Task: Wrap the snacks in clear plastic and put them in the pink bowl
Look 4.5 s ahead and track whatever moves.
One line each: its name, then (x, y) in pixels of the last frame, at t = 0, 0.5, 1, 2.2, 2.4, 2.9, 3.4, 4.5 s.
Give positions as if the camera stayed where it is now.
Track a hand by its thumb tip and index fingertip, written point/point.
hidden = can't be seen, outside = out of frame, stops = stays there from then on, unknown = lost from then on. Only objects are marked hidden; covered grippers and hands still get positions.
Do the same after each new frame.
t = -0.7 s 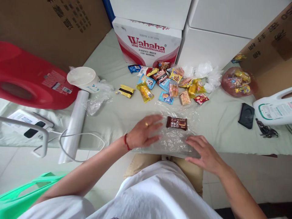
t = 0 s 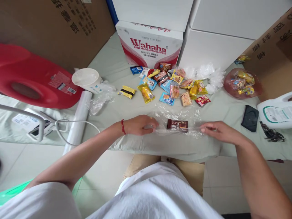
clear plastic wrap sheet: (178, 127) (175, 126) (174, 133) (180, 126) (182, 124) (179, 123) (177, 123) (182, 121)
red snack packet: (203, 100) (215, 99) (178, 124) (181, 122) (185, 122) (183, 123) (178, 121) (178, 117)
left hand: (155, 130)/(154, 132) (152, 144)/(158, 137) (150, 143)/(155, 142) (162, 117)/(166, 114) (180, 124)/(181, 124) (178, 127)/(181, 125) (176, 128)/(178, 128) (172, 120)/(178, 118)
right hand: (202, 126)/(200, 126) (215, 100)/(213, 97) (178, 134)/(176, 126) (192, 122)/(192, 125) (195, 112)/(191, 109) (180, 107)/(180, 107) (183, 127)/(180, 128) (180, 141)/(173, 138)

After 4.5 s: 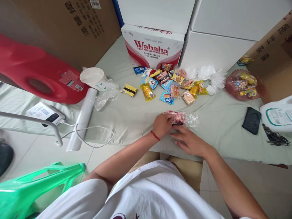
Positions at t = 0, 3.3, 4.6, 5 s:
dark brown snack packet: (177, 122) hidden (247, 89) (247, 89)
white paper cup: (94, 78) hidden hidden (190, 112)
crumpled clear plastic wrap sheet: (104, 99) hidden hidden (171, 81)
right hand: (177, 139)/(170, 136) (221, 129)/(216, 120) (182, 102)/(190, 95) (194, 117)/(193, 115)

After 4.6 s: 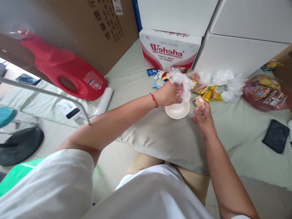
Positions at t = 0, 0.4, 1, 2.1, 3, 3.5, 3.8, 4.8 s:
white paper cup: hidden (201, 119) hidden (272, 69) stops
crumpled clear plastic wrap sheet: hidden (184, 85) (213, 73) (195, 111) (190, 108) (188, 116) (189, 117) (193, 115)
right hand: (194, 107)/(203, 100) (205, 124)/(204, 121) unknown

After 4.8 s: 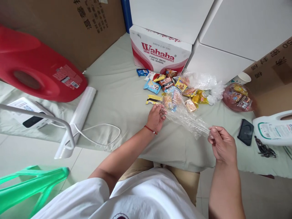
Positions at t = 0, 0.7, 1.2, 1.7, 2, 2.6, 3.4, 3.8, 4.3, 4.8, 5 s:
crumpled clear plastic wrap sheet: (186, 119) (182, 129) (189, 140) (178, 139) (173, 137) (182, 138) (182, 142) (174, 141) (174, 143) (174, 140) (173, 139)
blue snack packet: (173, 107) (173, 107) (173, 107) (173, 107) (173, 107) (173, 107) (173, 107) (169, 105) (174, 108) (192, 100) (190, 94)
left hand: (164, 102)/(162, 107) (182, 126)/(171, 118) (185, 118)/(181, 123) unknown
right hand: (213, 128)/(211, 129) (195, 158)/(196, 159) (205, 171)/(208, 178) (181, 131)/(189, 120) (191, 118)/(191, 120) (200, 120)/(199, 121) (187, 127)/(181, 121) (168, 109)/(168, 100) (173, 110)/(174, 103) (193, 95)/(192, 96) (191, 89)/(190, 91)

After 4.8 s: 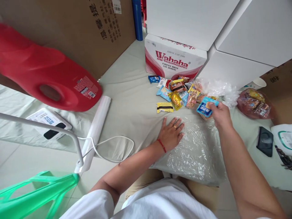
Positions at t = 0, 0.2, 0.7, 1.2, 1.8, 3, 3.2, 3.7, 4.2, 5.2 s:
blue snack packet: (207, 107) (204, 101) (189, 103) (185, 94) (175, 102) (196, 99) (195, 101) (201, 100) (193, 146) (194, 105)
clear pink-edged orange snack packet: (192, 100) (192, 100) hidden hidden hidden hidden hidden hidden (190, 138) (192, 138)
clear packet of brown snack sticks: (202, 98) (202, 98) (202, 98) (202, 98) (202, 98) hidden hidden hidden (191, 135) (193, 137)
left hand: (184, 134)/(185, 125) (183, 134)/(185, 125) (183, 134)/(184, 125) (183, 134)/(184, 125) (183, 134)/(184, 125) (183, 133)/(184, 125) (183, 133)/(184, 125) (183, 133)/(184, 125) (179, 129)/(183, 124) (176, 130)/(182, 128)
right hand: (208, 103)/(207, 104) (206, 96)/(205, 98) (192, 98)/(193, 99) (187, 90)/(187, 92) (176, 97)/(175, 97) (199, 96)/(201, 95) (197, 98)/(199, 95) (205, 96)/(206, 95) (200, 145)/(201, 149) (197, 143)/(192, 132)

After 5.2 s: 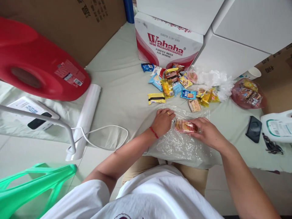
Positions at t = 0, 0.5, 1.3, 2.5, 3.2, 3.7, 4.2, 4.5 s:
crumpled clear plastic wrap sheet: (179, 139) (179, 138) (182, 137) (186, 123) (192, 127) (190, 125) (186, 128) (185, 129)
left hand: (170, 119)/(176, 117) (170, 119)/(176, 117) (170, 118)/(174, 115) (155, 110)/(159, 107) (181, 131)/(186, 128) (182, 130)/(184, 125) (177, 125)/(178, 121) (171, 118)/(171, 119)
right hand: (189, 131)/(185, 121) (186, 133)/(182, 123) (195, 140)/(193, 128) (206, 122)/(205, 122) (189, 111)/(188, 113) (186, 111)/(186, 111) (191, 131)/(190, 134) (188, 136)/(183, 136)

